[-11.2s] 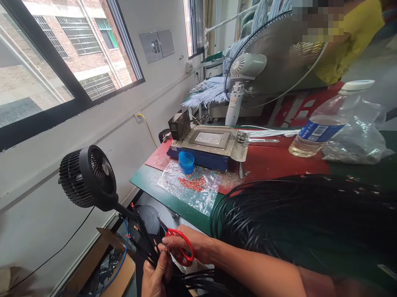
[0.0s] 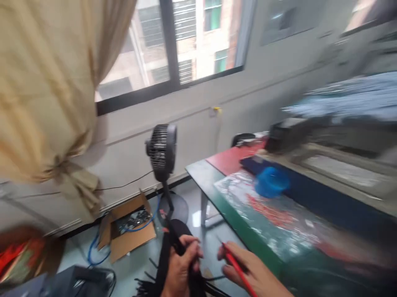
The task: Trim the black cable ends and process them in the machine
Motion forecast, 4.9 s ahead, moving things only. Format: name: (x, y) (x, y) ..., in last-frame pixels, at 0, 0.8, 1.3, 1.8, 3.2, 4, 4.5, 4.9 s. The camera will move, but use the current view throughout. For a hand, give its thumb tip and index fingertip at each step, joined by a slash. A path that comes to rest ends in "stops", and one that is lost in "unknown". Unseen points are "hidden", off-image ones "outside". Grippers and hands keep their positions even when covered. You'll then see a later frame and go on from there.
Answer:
red-handled scissors: hidden (235, 272) (250, 255) (254, 259) (261, 267) (259, 267) (255, 264) (254, 260)
bundle of black cables: (179, 249) (192, 242) (202, 249) (207, 250) stops
left hand: (199, 244)/(201, 246) (213, 244)/(209, 245) (225, 256)/(222, 252) (226, 256)/(228, 257) (224, 252)/(231, 270) (223, 251)/(228, 262) (223, 251)/(228, 266) (224, 251)/(229, 266)

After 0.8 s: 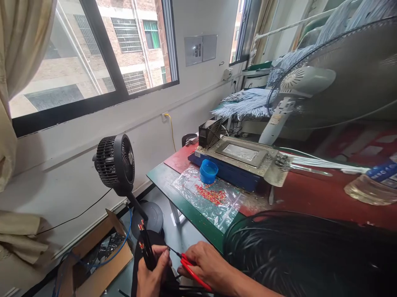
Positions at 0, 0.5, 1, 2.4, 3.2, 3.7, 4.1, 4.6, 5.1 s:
red-handled scissors: (189, 267) (194, 246) (196, 248) (200, 253) (198, 254) (196, 253) stops
bundle of black cables: (150, 257) (160, 259) stops
left hand: (168, 250)/(167, 251) (178, 257)/(178, 252) (179, 257)/(182, 256) (178, 253)/(185, 267) (177, 253)/(183, 260) (177, 252)/(183, 265) (176, 252)/(183, 265) (177, 251)/(182, 265) (178, 251)/(180, 252)
right hand: (181, 270)/(196, 278) (181, 242)/(190, 262) (184, 244)/(194, 268) (187, 247)/(197, 276) (187, 257)/(196, 273) (186, 255)/(197, 269) (185, 248)/(194, 266) (185, 248)/(195, 266) (185, 255)/(194, 266)

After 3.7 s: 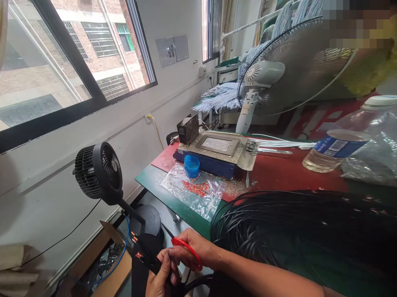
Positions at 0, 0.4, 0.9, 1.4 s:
left hand: (167, 251)/(174, 262) (166, 251)/(173, 262) (166, 251)/(172, 263) (168, 250)/(171, 250)

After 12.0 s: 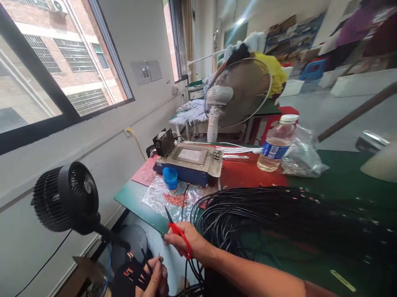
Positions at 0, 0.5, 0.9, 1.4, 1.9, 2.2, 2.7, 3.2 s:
red-handled scissors: (177, 233) (171, 271) (173, 272) (174, 248) (175, 256) stops
bundle of black cables: hidden (132, 288) (136, 285) (144, 288) (147, 288) (148, 290) (146, 287) (145, 285)
right hand: (164, 241)/(167, 249) (164, 288)/(177, 276) (165, 281)/(183, 274) (163, 253)/(173, 266) (164, 265)/(177, 278) (163, 265)/(178, 279) (162, 268)/(174, 282) (163, 268)/(176, 279)

